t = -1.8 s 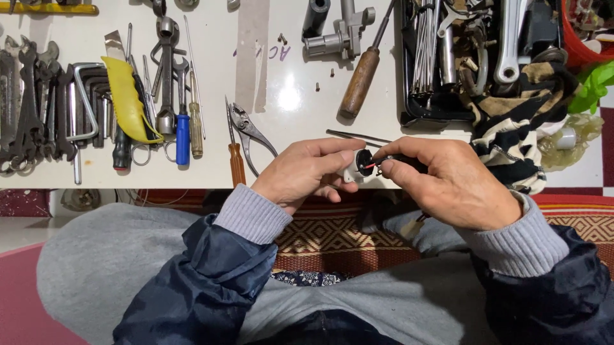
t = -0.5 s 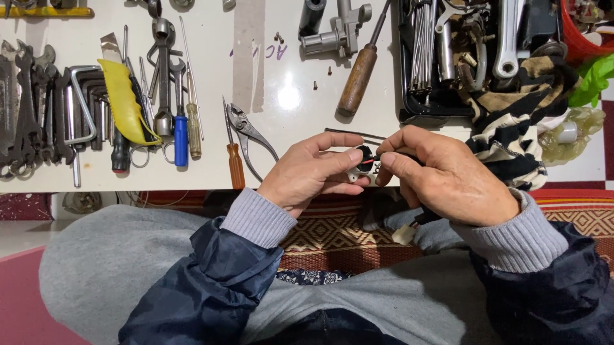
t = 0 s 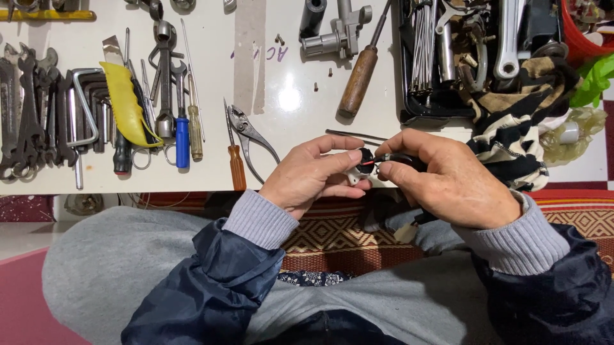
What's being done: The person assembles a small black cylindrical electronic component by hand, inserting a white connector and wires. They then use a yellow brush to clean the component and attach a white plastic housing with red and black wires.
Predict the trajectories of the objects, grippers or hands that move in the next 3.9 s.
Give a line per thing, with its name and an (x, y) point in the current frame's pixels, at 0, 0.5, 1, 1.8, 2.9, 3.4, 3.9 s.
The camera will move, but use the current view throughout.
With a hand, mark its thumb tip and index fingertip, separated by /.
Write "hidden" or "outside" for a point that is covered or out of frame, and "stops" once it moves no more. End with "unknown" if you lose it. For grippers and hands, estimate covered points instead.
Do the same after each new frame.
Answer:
left hand: (353, 156)/(359, 147) (345, 153)/(361, 145) (346, 156)/(361, 148) (360, 156)/(363, 154) (363, 164)/(375, 145) (358, 157)/(369, 140) (361, 163)/(372, 141)
right hand: (389, 170)/(381, 165) (393, 166)/(383, 166) (395, 166)/(383, 168) (392, 172)/(382, 173) (389, 162)/(378, 152) (392, 173)/(383, 151) (388, 172)/(385, 159)

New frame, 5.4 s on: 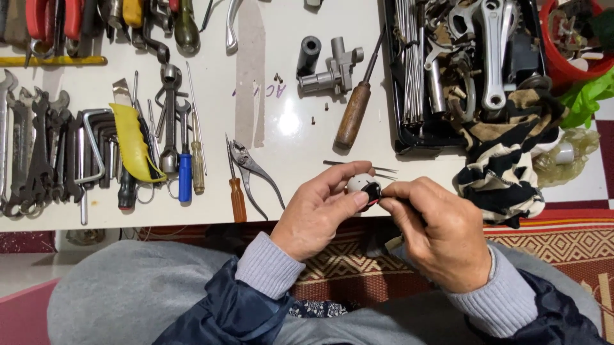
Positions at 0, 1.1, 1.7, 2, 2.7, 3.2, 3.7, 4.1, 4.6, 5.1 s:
left hand: (361, 200)/(370, 168) (363, 197)/(373, 166) (362, 199)/(374, 169) (369, 215)/(376, 167) (367, 213)/(369, 170) (364, 215)/(366, 172) (364, 216)/(367, 170) (366, 219)/(372, 176) (362, 202)/(377, 171) (356, 195)/(366, 172)
right hand: (388, 203)/(386, 194) (383, 206)/(386, 186) (381, 205)/(388, 191) (387, 205)/(387, 193) (386, 206)/(385, 194) (384, 209)/(378, 185) (385, 205)/(383, 190) (391, 202)/(389, 192) (395, 199)/(386, 185) (398, 195)/(387, 183)

